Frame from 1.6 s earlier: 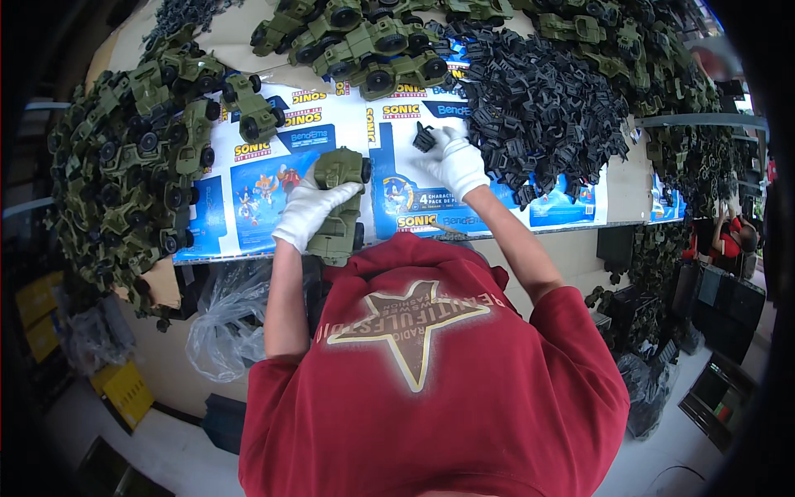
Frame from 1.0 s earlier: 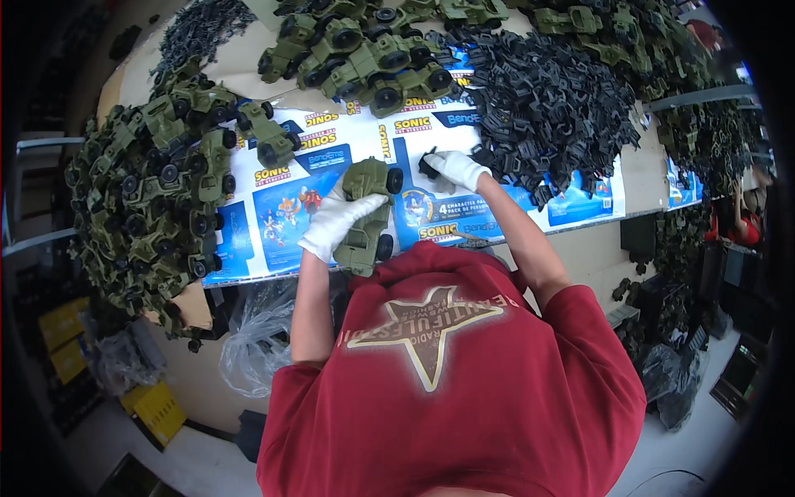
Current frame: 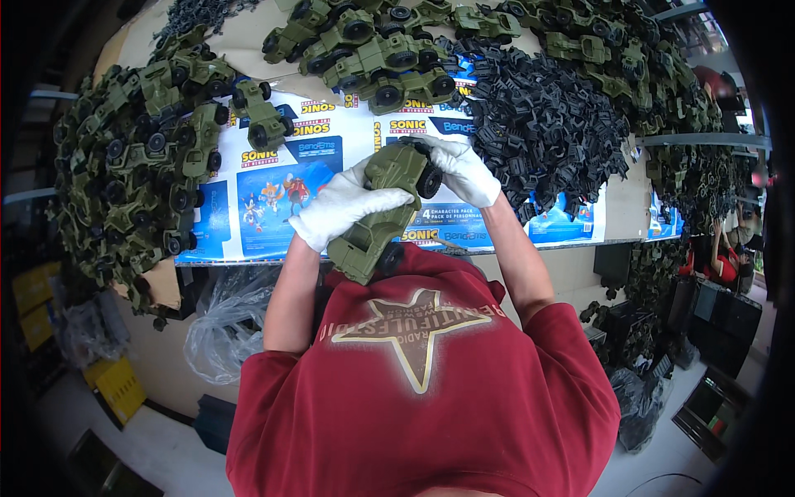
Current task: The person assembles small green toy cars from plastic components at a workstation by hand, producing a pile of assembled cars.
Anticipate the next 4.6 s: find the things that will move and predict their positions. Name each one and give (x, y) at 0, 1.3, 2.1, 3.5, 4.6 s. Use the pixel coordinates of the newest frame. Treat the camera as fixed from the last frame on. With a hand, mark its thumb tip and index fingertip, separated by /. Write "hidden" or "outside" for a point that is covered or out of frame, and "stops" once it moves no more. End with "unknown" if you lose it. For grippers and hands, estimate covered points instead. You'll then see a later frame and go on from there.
green toy car: (385, 209) (398, 227) hidden hidden hidden
green toy car: (376, 56) (376, 56) (387, 52) (373, 205) (398, 213)
black plastic bumper: hidden hidden (473, 147) (430, 140) (400, 150)
left hand: (405, 196)/(403, 164) (380, 165)/(388, 156) (367, 68)/(362, 31) (387, 189)/(374, 156) (401, 195)/(391, 138)
right hand: (434, 153)/(411, 136) (397, 181)/(406, 154) (465, 153)/(480, 138) (432, 158)/(428, 131) (417, 156)/(409, 138)

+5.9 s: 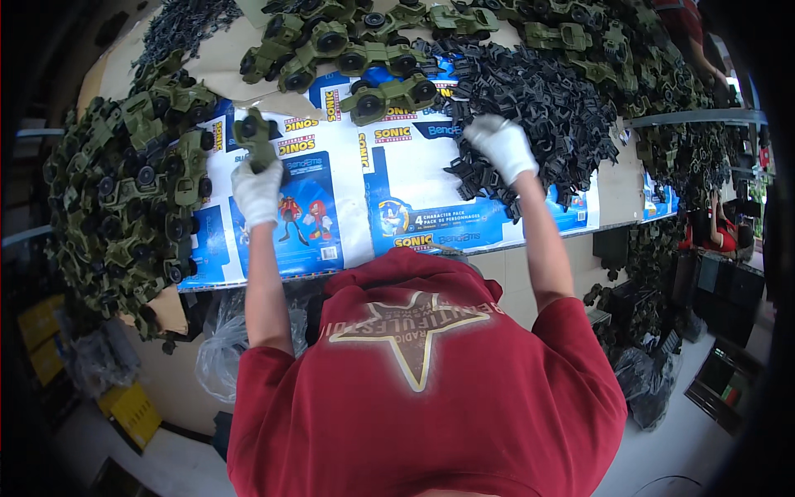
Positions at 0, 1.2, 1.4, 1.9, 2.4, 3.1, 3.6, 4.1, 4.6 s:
green toy car: (258, 143) (341, 188) (373, 219) (389, 224) (398, 226) (381, 216) hidden hidden hidden
green toy car: (391, 97) (391, 97) (391, 97) (391, 97) (391, 97) (391, 97) (396, 94) (355, 178) (347, 185)
black plastic bumper: hidden (409, 161) (416, 146) (411, 158) (399, 158) hidden hidden hidden hidden
black plastic bumper: hidden hidden hidden hidden hidden hidden hidden (443, 144) (427, 179)
left hand: (280, 164)/(263, 155) (354, 180)/(333, 160) (387, 211)/(372, 162) (404, 222)/(396, 173) (410, 208)/(380, 150) (374, 180)/(355, 157) (393, 108)/(389, 78) (358, 178)/(337, 168) (363, 175)/(344, 154)
right hand: (472, 132)/(480, 123) (407, 172)/(410, 147) (429, 154)/(414, 137) (435, 165)/(409, 152) (421, 155)/(397, 153) (396, 203)/(390, 182) (508, 100)/(505, 84) (444, 143)/(450, 133) (430, 208)/(431, 195)

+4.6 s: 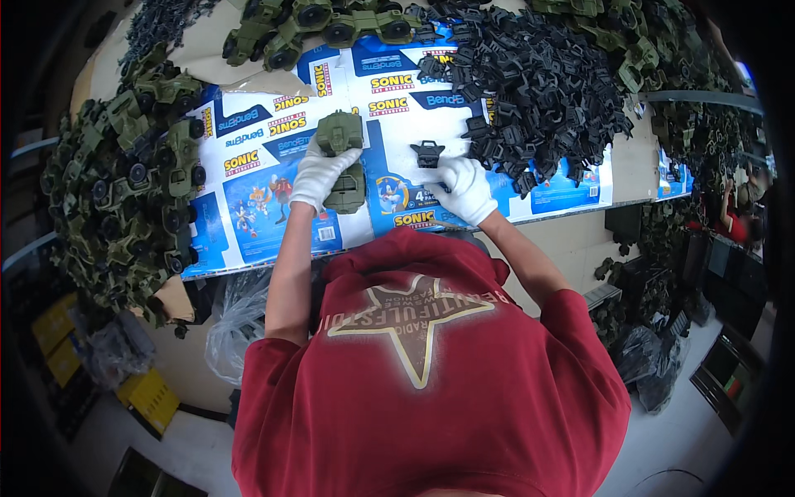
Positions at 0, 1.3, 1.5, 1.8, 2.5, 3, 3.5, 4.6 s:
green toy car: (342, 162) (395, 198) (402, 198) (390, 209) (374, 184) hidden hidden hidden
green toy car: hidden (246, 36) (246, 36) (246, 36) (246, 36) (259, 17) (295, 113) (354, 193)
black plastic bumper: (427, 153) (420, 123) (418, 124) (392, 138) hidden hidden hidden hidden
left hand: (358, 151)/(338, 130) (410, 186)/(401, 157) (414, 186)/(401, 153) (395, 166)/(382, 128) (359, 127)/(348, 118) (260, 42)/(242, 24) (307, 126)/(291, 105) (372, 187)/(347, 148)
right hand: (431, 183)/(432, 169) (436, 122)/(411, 116) (434, 127)/(409, 122) (410, 140)/(396, 130) (393, 177)/(376, 168) (522, 39)/(522, 32) (481, 31)/(489, 16) (418, 129)/(432, 120)

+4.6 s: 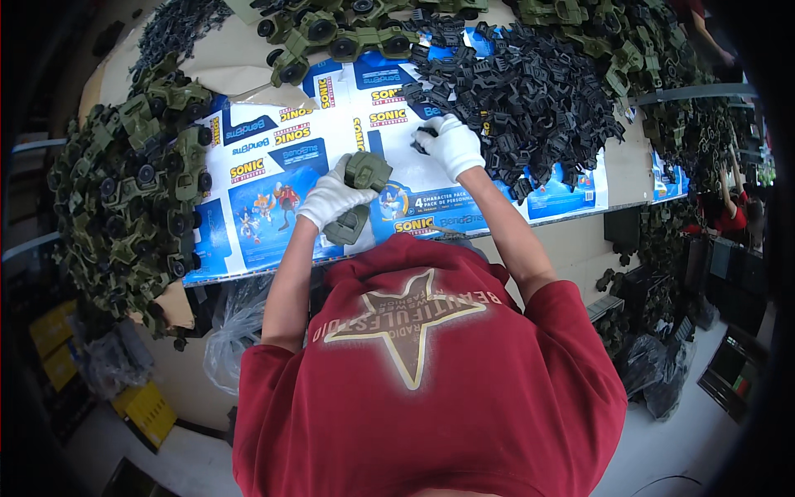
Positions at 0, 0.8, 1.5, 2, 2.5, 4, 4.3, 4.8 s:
green toy car: (355, 196) (347, 205) (378, 217) (394, 220) (392, 234) hidden hidden hidden
green toy car: (302, 51) (302, 51) (302, 51) (302, 51) (302, 51) (327, 165) (327, 174) (377, 208)
black plastic bumper: (424, 139) (419, 191) (407, 146) (402, 148) (395, 169) hidden hidden hidden
black plastic bumper: hidden hidden hidden hidden hidden (420, 170) (416, 170) (405, 144)
left hand: (373, 193)/(349, 157) (367, 193)/(348, 159) (398, 201)/(395, 168) (403, 189)/(379, 147) (402, 220)/(386, 162) (319, 164)/(318, 159) (339, 165)/(309, 146) (399, 200)/(391, 166)
right hand: (416, 137)/(429, 129) (426, 199)/(414, 171) (428, 155)/(402, 141) (420, 145)/(400, 143) (397, 195)/(403, 159) (417, 184)/(418, 154) (410, 185)/(417, 157) (425, 147)/(400, 140)

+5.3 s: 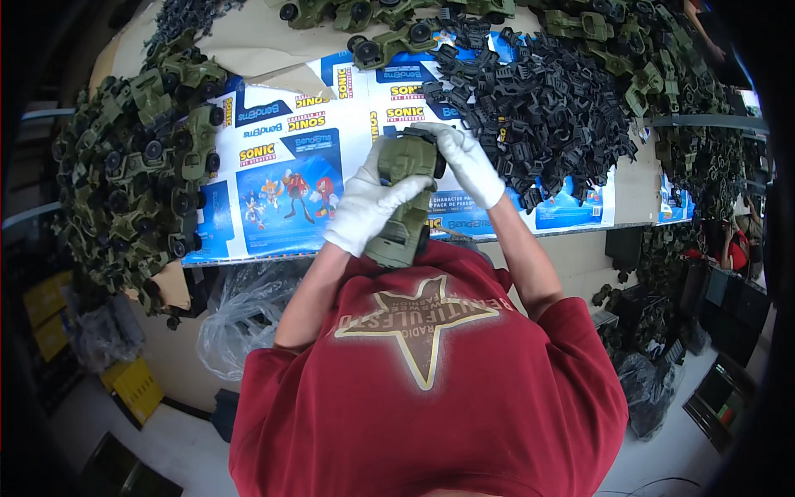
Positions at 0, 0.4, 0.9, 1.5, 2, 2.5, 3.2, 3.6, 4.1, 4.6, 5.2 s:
green toy car: (404, 200) (393, 205) (387, 172) hidden hidden hidden hidden hidden hidden hidden hidden
green toy car: (391, 43) (391, 43) (391, 43) (405, 35) (348, 172) (345, 162) (411, 179) (415, 192) (420, 190) (402, 200) (419, 121)
black plastic bumper: (419, 133) (395, 145) (370, 125) hidden hidden hidden hidden hidden hidden hidden hidden
black plastic bumper: (445, 135) (445, 135) (445, 135) (442, 141) (431, 161) (429, 165) (442, 119) (441, 133) (431, 132) (408, 150) hidden
left hand: (419, 185)/(401, 144) (401, 201)/(394, 134) (392, 160)/(364, 124) (390, 63)/(381, 46) (338, 172)/(343, 161) (329, 150)/(285, 169) (424, 169)/(411, 131) (431, 183)/(426, 142) (436, 183)/(422, 143) (418, 194)/(400, 139) (367, 100)/(347, 89)
right hand: (438, 138)/(415, 130) (395, 194)/(403, 136) (394, 195)/(392, 159) (441, 139)/(458, 124) (433, 150)/(423, 153) (429, 178)/(426, 151) (454, 129)/(443, 112) (460, 140)/(435, 128) (449, 135)/(428, 127) (403, 188)/(416, 138) (442, 129)/(425, 126)

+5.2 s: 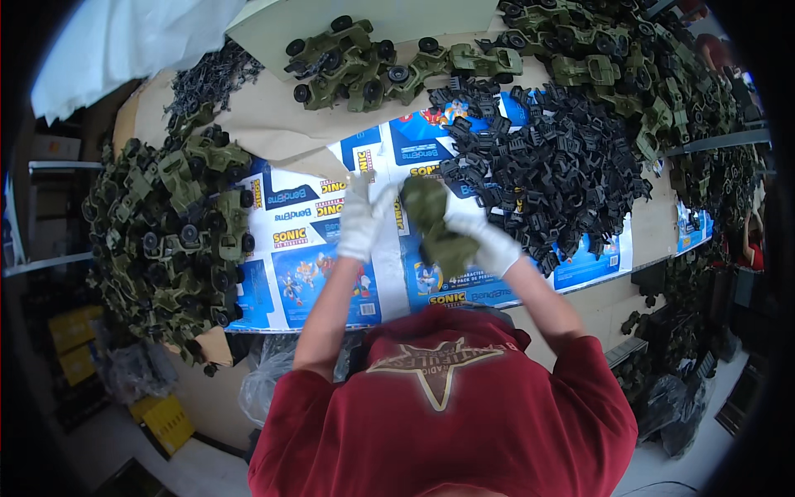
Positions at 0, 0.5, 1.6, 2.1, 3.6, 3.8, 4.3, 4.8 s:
green toy car: (414, 72) (406, 60) (390, 264) (406, 285) (416, 307) (419, 271) hidden hidden
black plastic bumper: hidden (451, 170) (434, 196) (428, 219) (409, 250) hidden hidden hidden
bunch of black plastic bumpers: hidden hidden hidden hidden hidden (465, 95) (465, 95) (427, 112)
left hand: (389, 186)/(368, 172) (420, 89)/(406, 56) (404, 249)/(374, 224) (418, 269)/(413, 235) (423, 292)/(401, 238) (415, 229)/(392, 205) (349, 84)/(321, 60) (337, 86)/(320, 83)
right hand: (460, 216)/(445, 210) (461, 162)/(463, 151) (431, 208)/(432, 187) (446, 227)/(428, 212) (418, 296)/(424, 244) (433, 280)/(417, 255) (501, 101)/(497, 95) (441, 147)/(442, 134)

